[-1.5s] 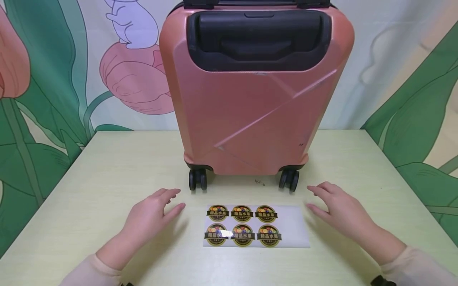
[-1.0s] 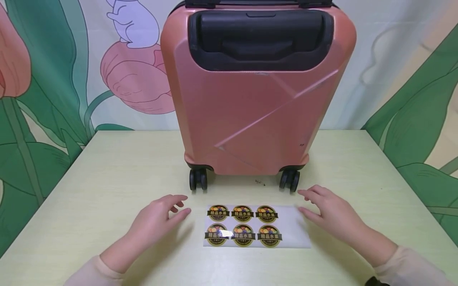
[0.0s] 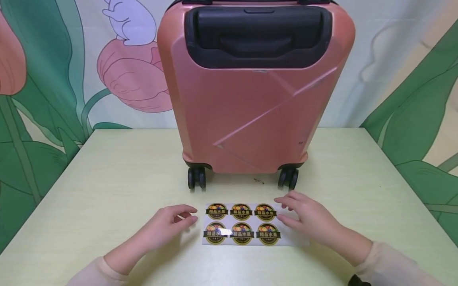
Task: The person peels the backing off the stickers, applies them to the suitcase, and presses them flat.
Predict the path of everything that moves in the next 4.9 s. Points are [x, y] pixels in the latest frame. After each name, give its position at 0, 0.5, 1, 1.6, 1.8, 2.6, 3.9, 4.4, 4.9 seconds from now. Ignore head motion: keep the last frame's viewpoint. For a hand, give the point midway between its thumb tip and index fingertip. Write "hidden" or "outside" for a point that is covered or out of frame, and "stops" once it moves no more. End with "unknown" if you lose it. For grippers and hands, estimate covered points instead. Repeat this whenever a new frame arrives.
white sticker backing sheet: [254, 224] [254, 224] [253, 224] [257, 223] [258, 223] [258, 220] [260, 214] stops
round black and gold fruit sticker: [215, 233] [215, 233] [215, 233] [219, 231] [220, 231] [220, 227] [223, 213] [226, 210] [228, 213]
left hand: [201, 210] [204, 213] [202, 208] [203, 207] [204, 206] [204, 205] [218, 216] [221, 213] [223, 215]
right hand: [273, 204] [256, 216] [243, 222] [232, 227] [230, 226] [227, 224] [229, 214] [227, 212] [225, 215]

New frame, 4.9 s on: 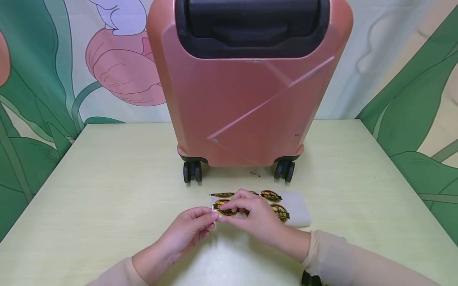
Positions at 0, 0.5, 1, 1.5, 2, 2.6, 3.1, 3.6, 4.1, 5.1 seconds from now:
round black and gold fruit sticker: [225, 207] [224, 209] [225, 208] [224, 209] [223, 208] [223, 206] [226, 204] [230, 201] [233, 199] [236, 198]
left hand: [220, 210] [222, 209] [222, 208] [224, 209] [222, 211] [219, 215] [217, 215] [214, 218] [214, 220] [209, 218]
right hand: [221, 210] [220, 210] [220, 209] [220, 210] [222, 211] [225, 206] [229, 199] [233, 193] [236, 190] [239, 190]

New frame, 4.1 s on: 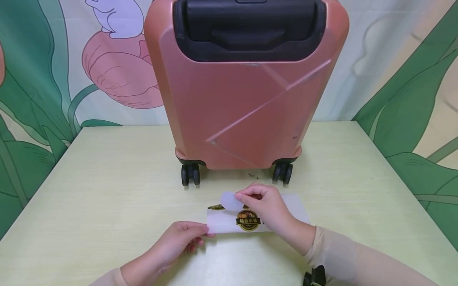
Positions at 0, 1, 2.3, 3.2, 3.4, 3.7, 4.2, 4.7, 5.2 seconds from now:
round black and gold fruit sticker: [232, 201] [235, 200] [239, 198] [240, 196] [240, 195] [240, 196] [237, 192] stops
left hand: [213, 223] [207, 220] [225, 201] [229, 194] [230, 195] [231, 197] [226, 196] [224, 196] [224, 192]
right hand: [235, 193] [238, 192] [240, 190] [236, 196] [237, 196] [238, 199] [240, 197] [245, 186] [245, 187]

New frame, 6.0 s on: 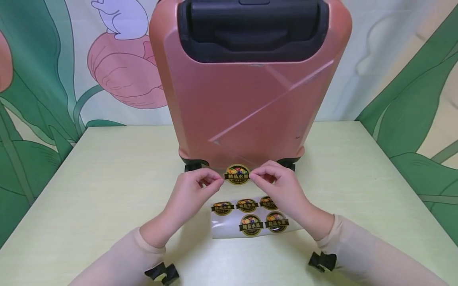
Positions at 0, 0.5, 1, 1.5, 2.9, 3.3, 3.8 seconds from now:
round black and gold fruit sticker: [237, 175] [242, 165] [238, 155] [229, 139] [199, 95] [197, 89] [192, 85]
left hand: [223, 179] [206, 160] [186, 128] [178, 105] [175, 89] [175, 86] [174, 81]
right hand: [249, 175] [254, 167] [250, 157] [242, 141] [217, 102] [214, 97] [209, 93]

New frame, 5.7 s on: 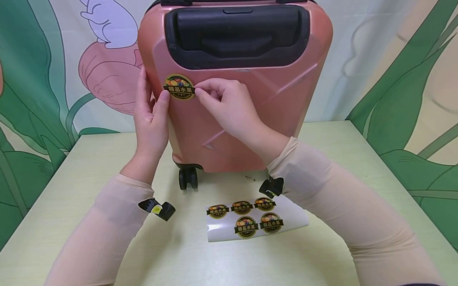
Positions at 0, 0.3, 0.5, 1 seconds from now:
right hand: [198, 96] [198, 95] [203, 89] [229, 76]

